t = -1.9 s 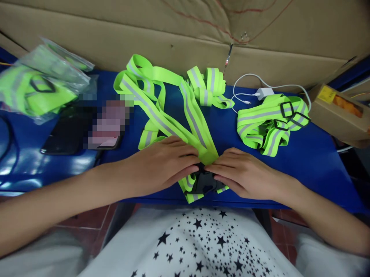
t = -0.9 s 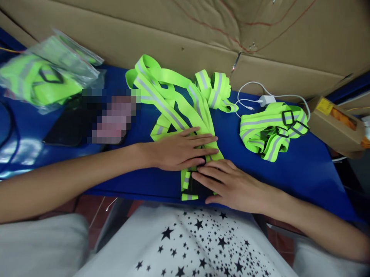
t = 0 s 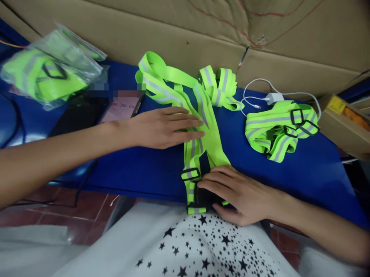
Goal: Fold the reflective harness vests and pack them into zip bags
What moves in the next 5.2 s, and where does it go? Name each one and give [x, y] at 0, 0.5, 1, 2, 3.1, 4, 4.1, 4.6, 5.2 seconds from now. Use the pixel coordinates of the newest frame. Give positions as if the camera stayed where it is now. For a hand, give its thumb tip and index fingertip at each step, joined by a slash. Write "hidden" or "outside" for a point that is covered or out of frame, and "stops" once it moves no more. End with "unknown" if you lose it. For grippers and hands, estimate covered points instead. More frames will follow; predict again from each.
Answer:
neon reflective harness vest: [194, 135] [193, 130] [192, 133] [190, 128] [197, 133] [197, 132] [200, 133] [204, 140] [203, 124]
left hand: [185, 140]/[206, 139] [185, 129]/[183, 136] [174, 96]/[177, 106] [206, 156]/[223, 147] [190, 126]/[197, 119] [176, 142]/[186, 144] [186, 138]/[192, 143] [209, 133]/[217, 133] [216, 154]/[230, 142]
right hand: [215, 206]/[198, 187] [214, 207]/[199, 189] [214, 210]/[199, 190] [209, 209]/[196, 191] [213, 194]/[200, 182] [212, 180]/[200, 170] [211, 187]/[199, 174] [209, 204]/[202, 172] [216, 182]/[217, 186]

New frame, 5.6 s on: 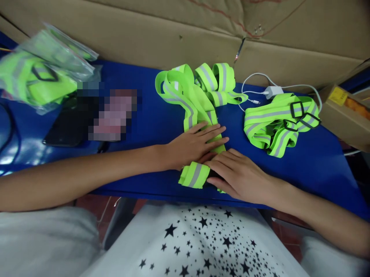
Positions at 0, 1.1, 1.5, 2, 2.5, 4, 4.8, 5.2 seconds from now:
neon reflective harness vest: [198, 125] [199, 125] [199, 127] [198, 143] [201, 155] [204, 161] [200, 154] [199, 154]
left hand: [215, 154]/[228, 141] [211, 146]/[224, 137] [209, 139]/[224, 132] [205, 131]/[219, 122] [212, 148]/[227, 140] [211, 139]/[218, 124] [211, 135]/[217, 123] [210, 134]/[217, 124]
right hand: [208, 182]/[208, 175] [203, 177]/[196, 161] [200, 186]/[191, 164] [203, 197]/[192, 178] [209, 194]/[199, 184] [209, 216]/[205, 190] [203, 184]/[191, 170] [207, 189]/[193, 169]

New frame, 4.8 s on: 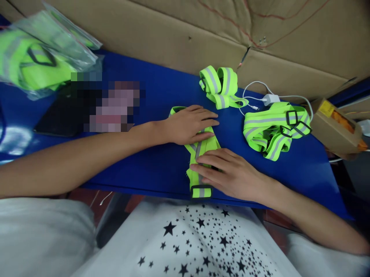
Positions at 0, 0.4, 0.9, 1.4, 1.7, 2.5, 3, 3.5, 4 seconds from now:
neon reflective harness vest: [201, 152] [200, 152] [204, 177] [195, 177] [195, 173] [199, 167] [197, 162] [193, 161] [195, 160]
left hand: [212, 136]/[219, 124] [212, 135]/[218, 126] [219, 163]/[224, 152] [214, 155]/[221, 147] [211, 147]/[220, 140] [217, 145]/[218, 134] [211, 151]/[220, 139] [214, 143]/[221, 136] [206, 144]/[197, 137]
right hand: [204, 182]/[193, 168] [207, 187]/[194, 167] [214, 210]/[205, 193] [198, 186]/[186, 168] [201, 188]/[191, 161] [207, 194]/[195, 168] [203, 167]/[188, 155] [191, 153]/[182, 147] [194, 147]/[188, 145]

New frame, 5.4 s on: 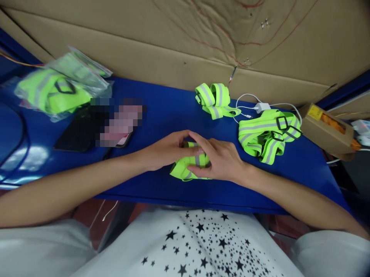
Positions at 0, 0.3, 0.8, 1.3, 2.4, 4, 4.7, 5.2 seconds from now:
neon reflective harness vest: [190, 163] [191, 169] [201, 153] [206, 143] [198, 158] [222, 151] [223, 151] [237, 145]
clear zip bag: hidden hidden hidden hidden hidden [69, 65] [109, 7] [170, 93]
bagged neon vest: [52, 92] [52, 92] [52, 92] [52, 92] [52, 92] [35, 91] [63, 99] [63, 99]
left hand: [207, 151]/[203, 147] [205, 160]/[203, 145] [202, 167]/[207, 143] [196, 120]/[211, 135] [201, 146]/[213, 140] [126, 92]/[111, 91] outside unknown
right hand: [188, 166]/[190, 133] [188, 174]/[195, 156] [194, 156]/[204, 142] [206, 148]/[215, 134] [193, 172]/[202, 133] [221, 157]/[225, 142] [221, 156]/[225, 140] [232, 142]/[240, 136]

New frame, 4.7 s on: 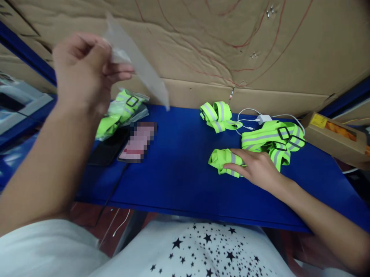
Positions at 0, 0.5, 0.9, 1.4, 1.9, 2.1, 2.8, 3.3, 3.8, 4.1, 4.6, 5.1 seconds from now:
neon reflective harness vest: [227, 162] [240, 156] [243, 155] [235, 163] [234, 164] [235, 162] [238, 159] [241, 160] [234, 174] [238, 166] [226, 174] [221, 173]
clear zip bag: [138, 63] [179, 114] [201, 143] [194, 153] [192, 168] [192, 165] [191, 157] [196, 162] [199, 155] [196, 150] [191, 162] [190, 163]
right hand: [225, 166]/[228, 152] [235, 153]/[243, 147] [237, 151]/[245, 146] [228, 158]/[232, 158] [229, 160]/[234, 161] [231, 155]/[232, 156] [236, 149]/[236, 151] [243, 148]/[234, 152] [232, 173]/[224, 167] [231, 155]/[229, 160] [221, 170]/[227, 171] [224, 176]/[220, 162]

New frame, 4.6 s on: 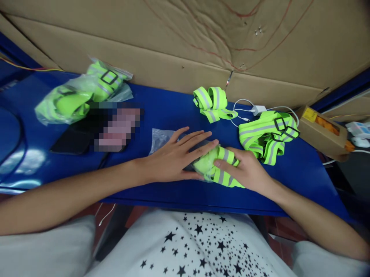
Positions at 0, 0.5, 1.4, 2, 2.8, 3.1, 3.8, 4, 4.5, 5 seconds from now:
neon reflective harness vest: [219, 165] [214, 165] [205, 151] [192, 154] [178, 161] [180, 183] [172, 181] [171, 184] [169, 182] [173, 178]
clear zip bag: [182, 152] [181, 154] [173, 147] [175, 151] [184, 161] [183, 181] [173, 177] [172, 181] [170, 178] [173, 175]
left hand: [203, 178]/[219, 145] [204, 177]/[216, 143] [201, 164]/[206, 131] [202, 167]/[211, 140] [214, 165]/[227, 142] [201, 180]/[216, 142] [198, 158]/[201, 141] [202, 163]/[205, 146] [196, 158]/[191, 145] [199, 145]/[196, 142]
right hand: [214, 161]/[220, 163] [217, 167]/[213, 153] [224, 158]/[228, 144] [216, 164]/[207, 146] [213, 184]/[198, 161] [218, 181]/[199, 180] [211, 178]/[201, 162] [205, 178]/[196, 171] [209, 176]/[211, 174] [209, 171]/[215, 172]

